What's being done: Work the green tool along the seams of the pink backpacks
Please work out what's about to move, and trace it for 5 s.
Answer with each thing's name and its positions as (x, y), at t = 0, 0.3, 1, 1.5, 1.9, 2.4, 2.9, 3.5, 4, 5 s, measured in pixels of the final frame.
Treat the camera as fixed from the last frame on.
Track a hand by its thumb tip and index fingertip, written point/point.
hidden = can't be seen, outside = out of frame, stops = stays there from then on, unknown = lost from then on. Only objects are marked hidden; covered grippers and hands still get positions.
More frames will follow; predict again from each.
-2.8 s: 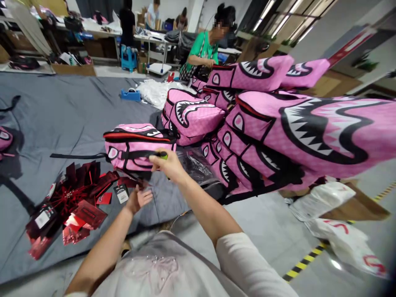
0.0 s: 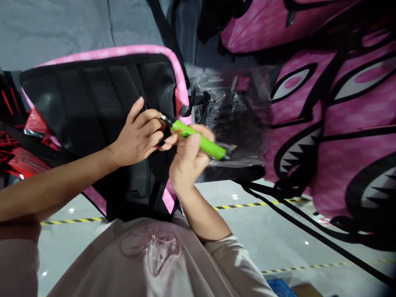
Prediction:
pink shark backpack with black back panel: (111, 128) (110, 127) (114, 118) (114, 116) (110, 126) (119, 134) (133, 182) (144, 169) (146, 165) (146, 156)
green pen-shaped tool: (196, 139) (207, 148) (201, 145) (204, 143) (202, 141) (207, 156) (158, 169) (167, 170) (174, 163) (165, 154)
left hand: (162, 144)/(162, 142) (167, 149)/(162, 149) (169, 149)/(161, 145) (169, 150)/(161, 144) (169, 149)/(164, 142) (155, 133)/(154, 114) (144, 149)/(141, 139) (147, 137)/(197, 109) (161, 140)/(194, 110) (161, 136)/(189, 109)
right hand: (203, 141)/(197, 136) (200, 142)/(196, 146) (188, 139)/(184, 148) (189, 137)/(187, 144) (188, 136)/(185, 146) (192, 149)/(194, 143) (154, 160)/(153, 148) (154, 172)/(161, 155) (167, 161)/(163, 151) (158, 153)/(155, 145)

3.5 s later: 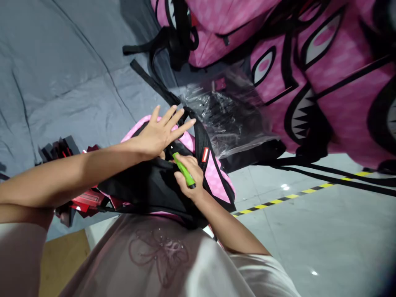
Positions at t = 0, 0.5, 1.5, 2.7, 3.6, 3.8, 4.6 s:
pink shark backpack with black back panel: (166, 173) (167, 170) (164, 164) (166, 176) (167, 177) (169, 177) (169, 174)
green pen-shaped tool: (183, 168) (187, 162) (178, 158) (171, 164) (166, 162) (160, 164) (153, 153)
left hand: (161, 150)/(189, 118) (172, 149)/(188, 119) (171, 146)/(185, 119) (149, 144)/(171, 112) (142, 139)/(166, 108) (141, 140)/(164, 108) (142, 138)/(154, 103)
right hand: (173, 172)/(175, 158) (181, 162)/(176, 156) (173, 159)/(168, 154) (163, 166)/(160, 162) (160, 163)/(156, 157) (156, 166)/(149, 159) (146, 154)/(143, 147)

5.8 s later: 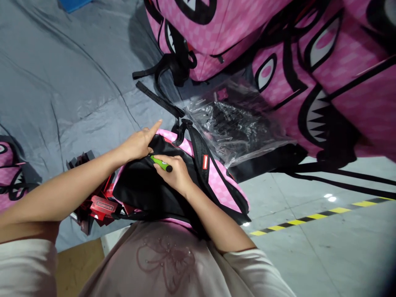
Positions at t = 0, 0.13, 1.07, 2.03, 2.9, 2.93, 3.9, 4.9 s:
pink shark backpack with black back panel: (176, 181) (174, 182) (165, 182) (168, 184) (178, 207) (175, 207) (170, 191) (171, 194)
green pen-shaped tool: (161, 163) (161, 165) (162, 159) (266, 148) (244, 194) (240, 196) hidden (163, 151)
left hand: (151, 150)/(159, 122) (151, 150)/(160, 121) (151, 146)/(156, 121) (150, 146)/(154, 121) (200, 175)/(206, 173) (196, 175)/(202, 176) (154, 164)/(138, 146) (146, 164)/(139, 149)
right hand: (155, 166)/(152, 160) (156, 165)/(153, 159) (156, 158)/(155, 157) (262, 148)/(257, 144) (225, 185)/(220, 186) (222, 186)/(215, 187) unknown

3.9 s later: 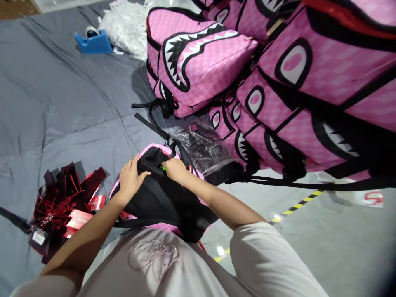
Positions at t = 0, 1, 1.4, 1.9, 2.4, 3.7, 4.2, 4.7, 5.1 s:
pink shark backpack with black back panel: (162, 193) (164, 194) (161, 194) (162, 192) (165, 196) (165, 216) (210, 110) outside (234, 8)
green pen-shaped tool: hidden (159, 160) (153, 156) (153, 156) (153, 159) (223, 201) (297, 202) (264, 196) (249, 193)
left hand: (149, 171)/(137, 155) (144, 170)/(139, 157) (145, 170)/(140, 158) (146, 170)/(140, 158) (148, 167)/(142, 155) (153, 189)/(133, 173) unknown

